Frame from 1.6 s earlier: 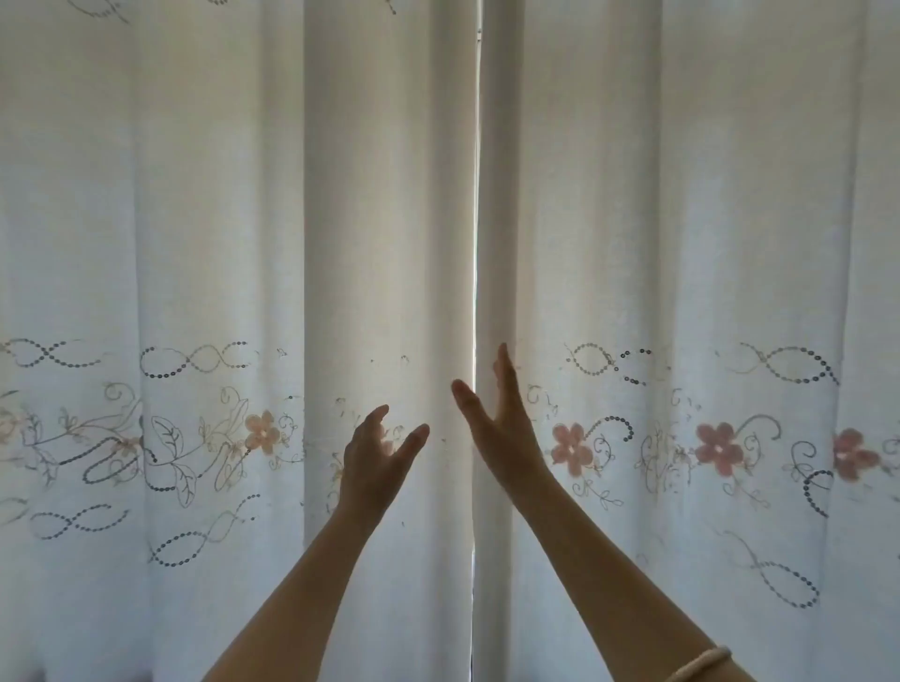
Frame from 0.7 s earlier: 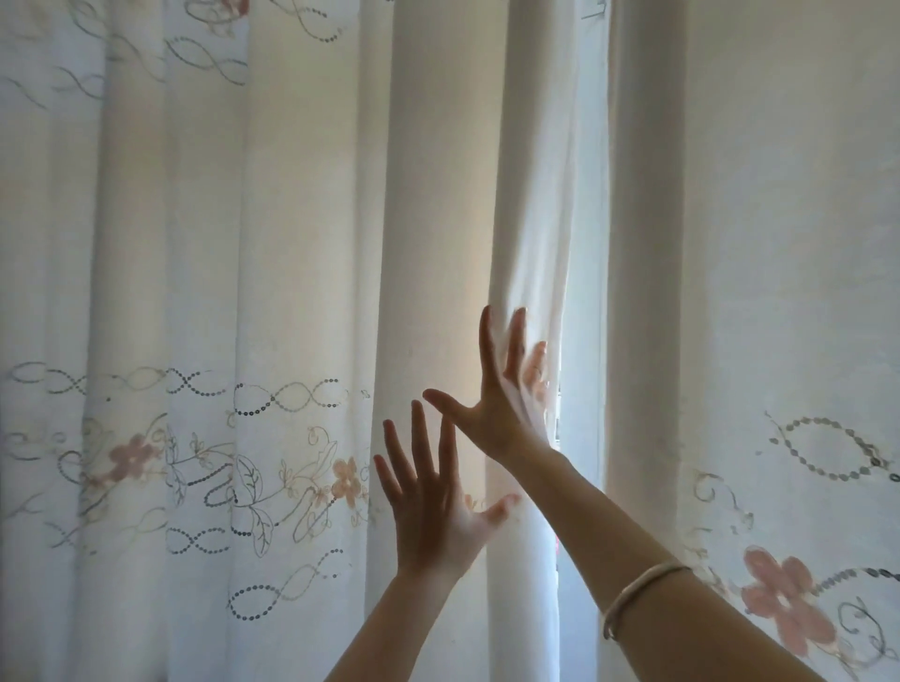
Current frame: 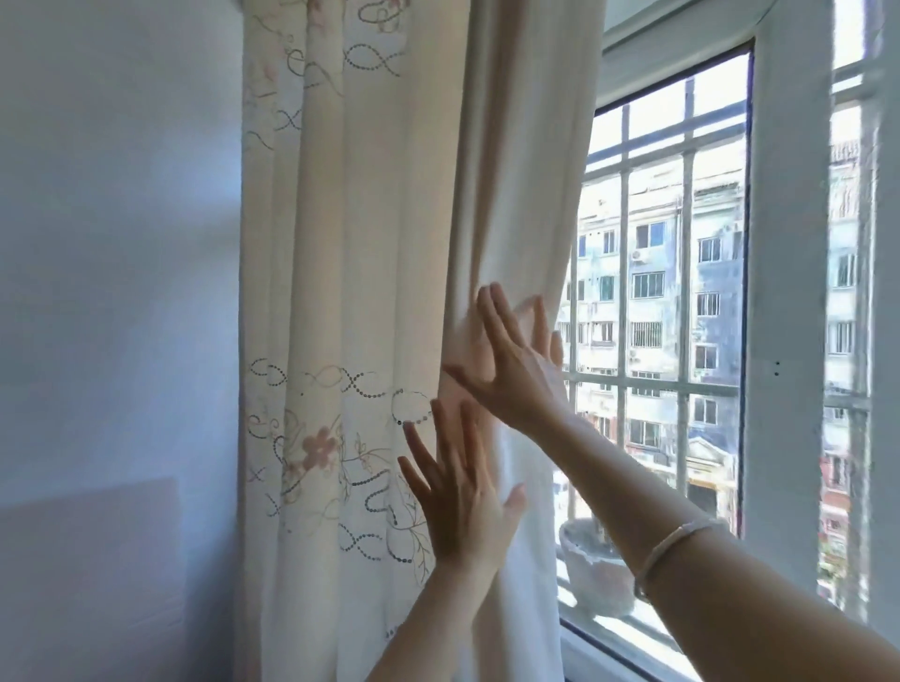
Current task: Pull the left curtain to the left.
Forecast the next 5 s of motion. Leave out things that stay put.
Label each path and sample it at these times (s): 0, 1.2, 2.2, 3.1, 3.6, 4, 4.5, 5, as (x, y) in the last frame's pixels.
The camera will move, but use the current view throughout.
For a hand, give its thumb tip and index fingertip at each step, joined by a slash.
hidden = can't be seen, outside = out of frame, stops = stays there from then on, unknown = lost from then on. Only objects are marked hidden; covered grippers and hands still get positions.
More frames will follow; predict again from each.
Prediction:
cream embroidered curtain: (408, 337) (324, 327) (282, 328) (247, 360) (240, 349) (233, 342) (229, 345) (226, 339)
left hand: (534, 510)/(465, 416) (361, 433)/(312, 390) (304, 386)/(263, 355) (267, 402)/(230, 373) (260, 397)/(223, 371) (252, 395)/(217, 369) (247, 402)/(215, 373) (248, 402)/(216, 374)
right hand: (441, 361)/(485, 280) (300, 295)/(345, 244) (256, 291)/(291, 253) (232, 344)/(248, 309) (230, 348)/(241, 315) (216, 359)/(233, 328) (215, 368)/(230, 336) (224, 366)/(234, 336)

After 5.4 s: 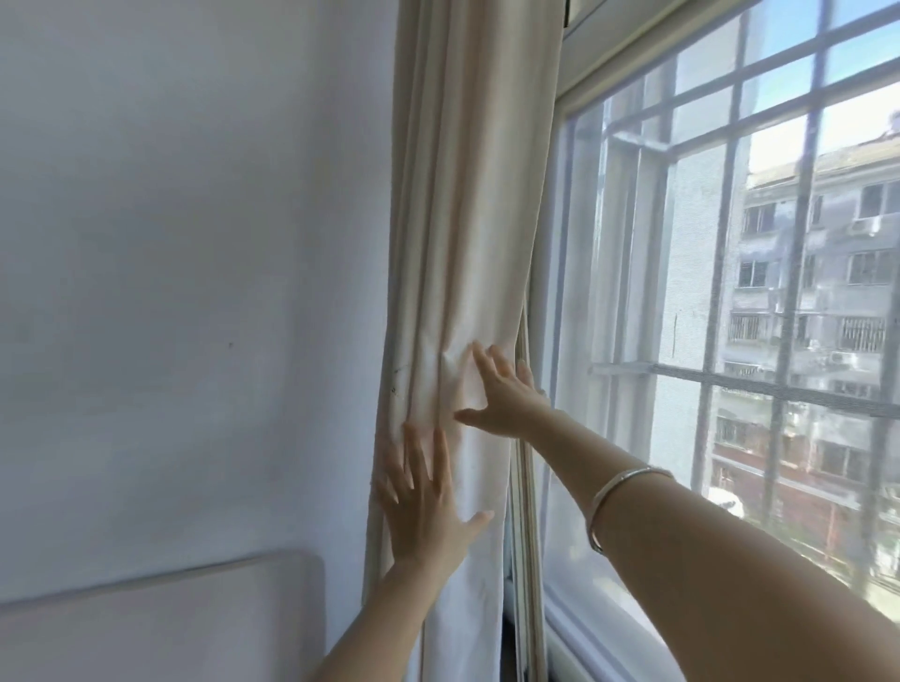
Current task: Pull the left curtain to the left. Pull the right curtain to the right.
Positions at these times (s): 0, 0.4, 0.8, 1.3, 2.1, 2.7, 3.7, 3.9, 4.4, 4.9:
cream embroidered curtain: (453, 337) (493, 373) (493, 373) (493, 373) hidden hidden hidden hidden hidden hidden
left hand: (493, 500)/(434, 419) (641, 578)/(558, 469) outside unknown
right hand: (455, 411)/(476, 337) (584, 450)/(618, 346) outside unknown

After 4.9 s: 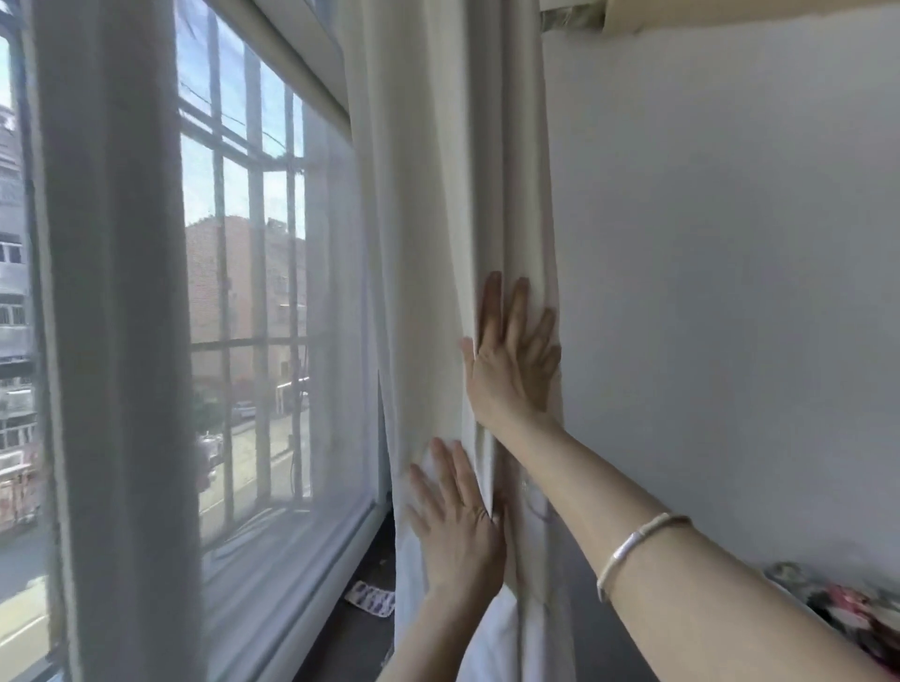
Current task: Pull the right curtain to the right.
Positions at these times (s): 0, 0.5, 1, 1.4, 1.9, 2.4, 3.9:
cream embroidered curtain: (468, 337) (498, 322) (498, 317) (482, 299) (484, 298) (496, 309) (492, 304)
left hand: (495, 488)/(447, 446) (506, 453)/(481, 413) (523, 410)/(492, 389) (505, 401)/(475, 383) (504, 391)/(478, 377) (517, 382)/(487, 372) (516, 378)/(497, 362)
right hand: (461, 334)/(499, 276) (489, 337)/(515, 295) (500, 325)/(518, 290) (482, 327)/(498, 295) (484, 326)/(500, 297) (497, 324)/(511, 298) (500, 321)/(514, 296)

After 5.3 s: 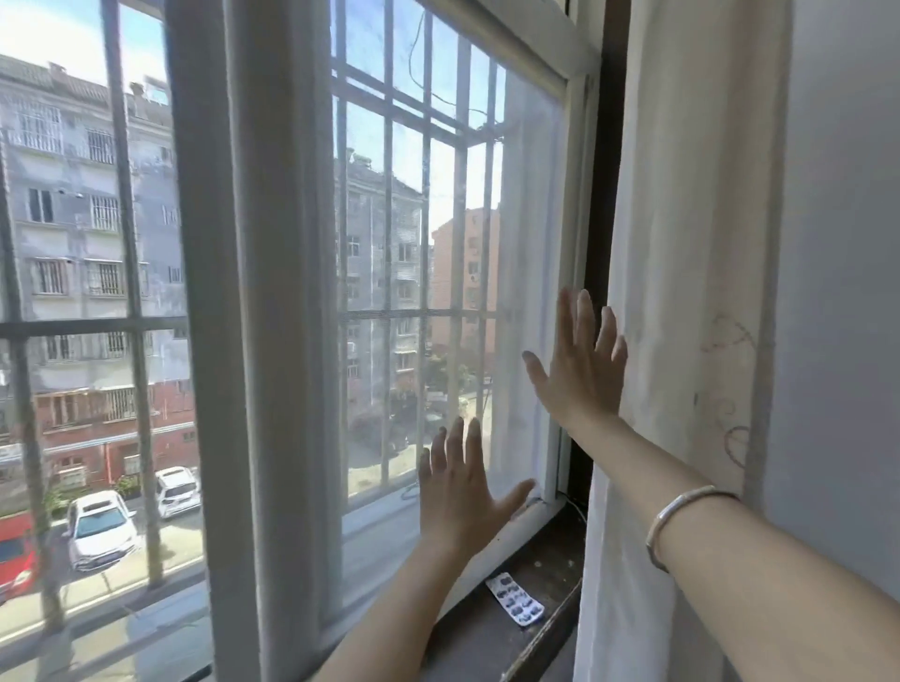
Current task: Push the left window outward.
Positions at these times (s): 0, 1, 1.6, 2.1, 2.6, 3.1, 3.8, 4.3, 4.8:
white-framed sliding window pane: (98, 323) (98, 323) (98, 323) (98, 323) outside outside (28, 300) (88, 314) (178, 321)
left hand: (529, 473)/(469, 409) outside unknown
right hand: (526, 345)/(568, 284) outside unknown

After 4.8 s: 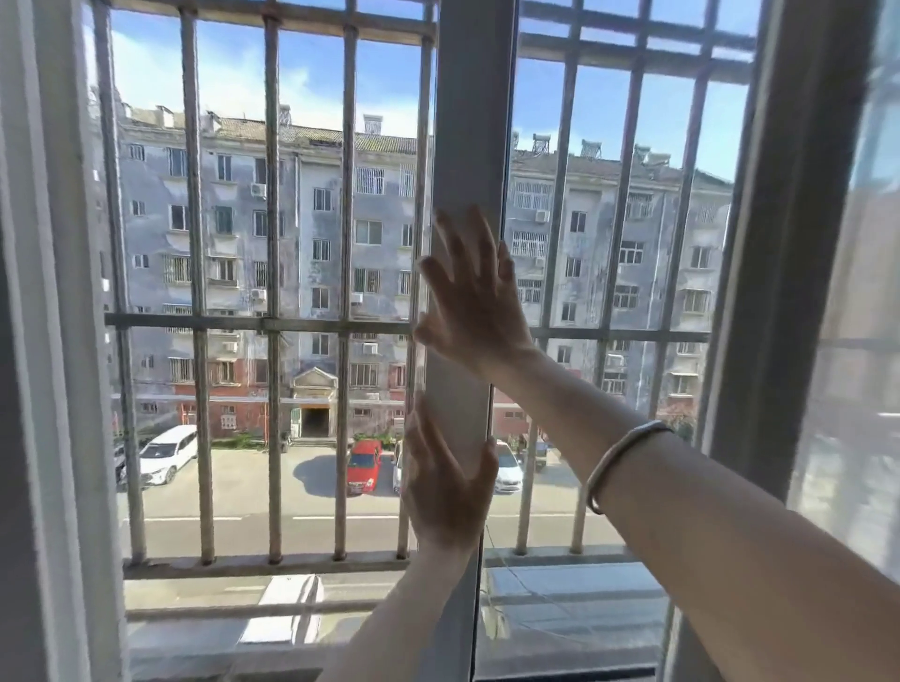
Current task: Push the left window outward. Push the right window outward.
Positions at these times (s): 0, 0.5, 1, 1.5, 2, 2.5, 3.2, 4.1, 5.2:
white-framed sliding window pane: (612, 337) (619, 350) (614, 321) (613, 343) (647, 347) (661, 333) (708, 332) (685, 296) hidden
left hand: (495, 432)/(422, 387) (514, 439)/(463, 383) (519, 446)/(458, 385) (533, 445)/(486, 390) (593, 441)/(542, 390) (629, 438)/(580, 387) (688, 422)/(636, 383) (581, 426)/(546, 379) (56, 570)/(18, 479)
right hand: (413, 316)/(423, 264) (466, 298)/(469, 250) (446, 294)/(456, 274) (466, 296)/(475, 275) (526, 308)/(542, 270) (565, 313)/(582, 269) (626, 330)/(634, 271) (534, 327)/(552, 268) outside/(58, 283)

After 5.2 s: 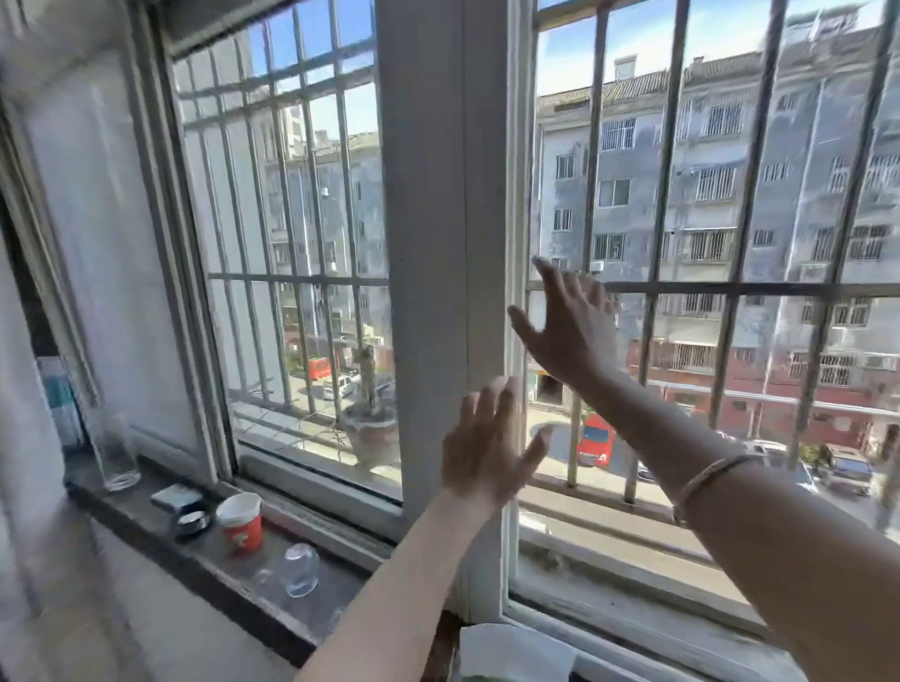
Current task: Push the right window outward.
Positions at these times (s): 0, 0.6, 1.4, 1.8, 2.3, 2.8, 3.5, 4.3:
white-framed sliding window pane: (295, 267) (295, 267) (274, 271) (262, 278) (255, 273) (243, 270) (223, 262) (213, 291)
left hand: (551, 422)/(515, 370) (424, 449)/(419, 399) (415, 414)/(432, 388) (397, 410)/(405, 382) (354, 397)/(360, 369) (307, 388)/(309, 352) (267, 371)/(261, 324) (244, 363)/(241, 321)
right hand: (510, 306)/(537, 253) (376, 315)/(398, 256) (385, 288)/(404, 246) (372, 280)/(393, 247) (331, 256)/(346, 220) (274, 258)/(288, 223) (223, 258)/(230, 226) (212, 253)/(205, 228)

